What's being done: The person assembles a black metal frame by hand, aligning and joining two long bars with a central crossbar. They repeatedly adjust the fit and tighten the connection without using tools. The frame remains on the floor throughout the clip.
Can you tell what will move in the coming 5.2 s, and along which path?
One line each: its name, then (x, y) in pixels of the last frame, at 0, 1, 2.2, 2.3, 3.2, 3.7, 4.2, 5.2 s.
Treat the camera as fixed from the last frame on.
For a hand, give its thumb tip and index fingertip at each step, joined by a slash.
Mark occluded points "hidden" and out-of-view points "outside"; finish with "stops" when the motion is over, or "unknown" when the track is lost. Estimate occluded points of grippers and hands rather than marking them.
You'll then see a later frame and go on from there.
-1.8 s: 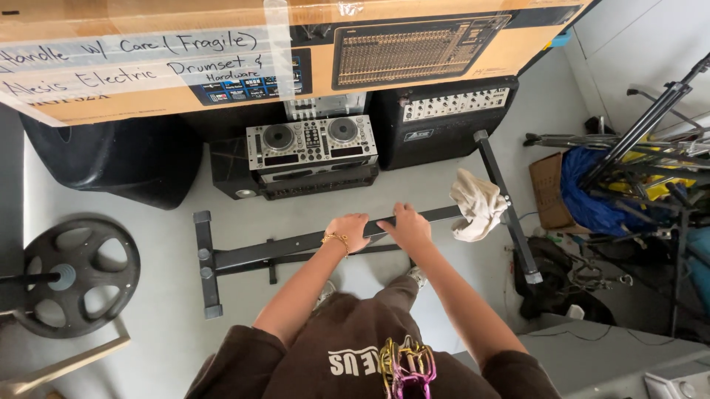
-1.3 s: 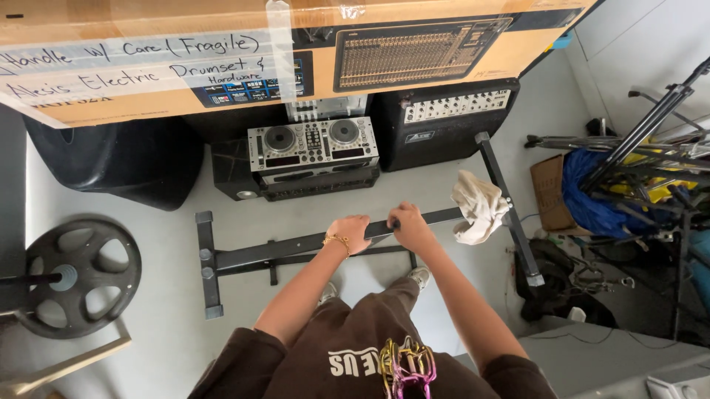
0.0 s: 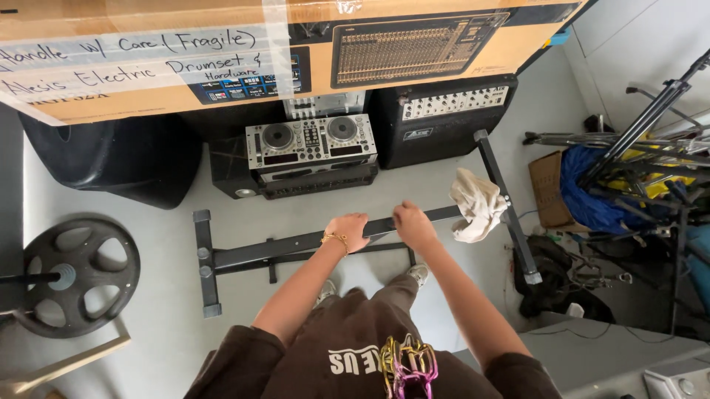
right hand: (394, 218)/(398, 219) (387, 226)/(400, 220) (383, 233)/(394, 213) (388, 226)/(400, 221) (383, 232)/(393, 209) (390, 228)/(392, 221) (381, 229)/(396, 217) (377, 229)/(397, 210)

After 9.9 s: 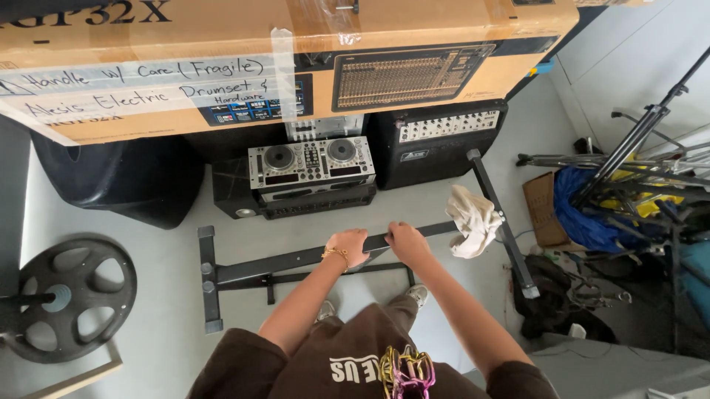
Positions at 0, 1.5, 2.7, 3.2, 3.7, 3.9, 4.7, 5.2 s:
black metal stand frame: (300, 258) (300, 258) (302, 258) (302, 258) (303, 258) (303, 258) (306, 254) (309, 247)
bolt with black knob: (388, 235) hidden (392, 239) (393, 239) (394, 239) (393, 236) (399, 156) (391, 18)
left hand: (367, 252)/(361, 242) (368, 253)/(362, 242) (368, 254)/(362, 243) (369, 254)/(363, 243) (369, 253)/(362, 244) (369, 254)/(362, 243) (372, 250)/(367, 241) (364, 235)/(366, 227)
right hand: (387, 240)/(393, 237) (385, 240)/(399, 237) (390, 246)/(391, 239) (389, 240)/(399, 237) (393, 242)/(393, 240) (386, 244)/(393, 238) (397, 164)/(393, 153) (382, 22)/(391, 9)

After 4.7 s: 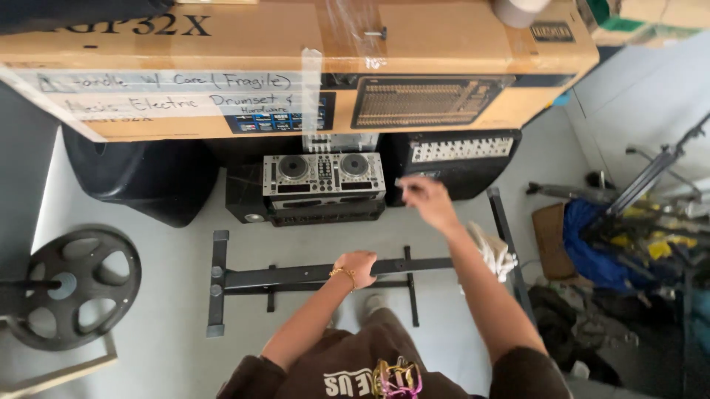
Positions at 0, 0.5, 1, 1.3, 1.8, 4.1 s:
off-white cloth rag: (494, 254) (494, 254) (494, 254) (470, 237) (425, 235) (484, 80)
bolt with black knob: (408, 186) (411, 52) hidden hidden hidden hidden
left hand: (374, 276)/(370, 266) (367, 260)/(369, 251) (366, 261)/(369, 249) (365, 263)/(369, 253) (378, 264)/(371, 254) (381, 274)/(373, 262)
right hand: (406, 194)/(403, 182) (402, 56)/(412, 44) (447, 184)/(452, 175) (462, 223)/(472, 219) (436, 237)/(434, 236) (432, 377)/(411, 359)

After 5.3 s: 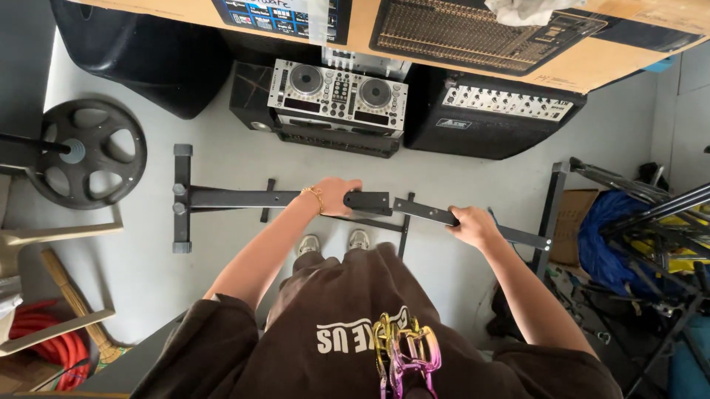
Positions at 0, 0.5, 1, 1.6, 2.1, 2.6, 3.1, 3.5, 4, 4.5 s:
black metal stand frame: (282, 199) (279, 198) (281, 198) (285, 202) (287, 202) (290, 201) (289, 202) (286, 201) (291, 197) (303, 197)
black T-shaped extension bar: (501, 232) (496, 231) (493, 230) (468, 233) (454, 220) (454, 224) (457, 225) (456, 223) (460, 222) (440, 226)
left hand: (347, 212)/(360, 189) (345, 216)/(359, 191) (347, 218)/(359, 195) (349, 225)/(364, 200) (355, 218)/(367, 198) (359, 220)/(371, 200) (335, 229)/(360, 193) (297, 214)/(313, 193) (315, 216)/(333, 191) (324, 219)/(342, 190)
right hand: (449, 228)/(450, 216) (442, 229)/(442, 217) (435, 230)/(440, 222) (408, 228)/(416, 223) (399, 222)/(400, 208) (429, 229)/(436, 221) (429, 230)/(434, 220) (431, 229)/(435, 218) (435, 228)/(439, 218) (420, 226)/(417, 217)

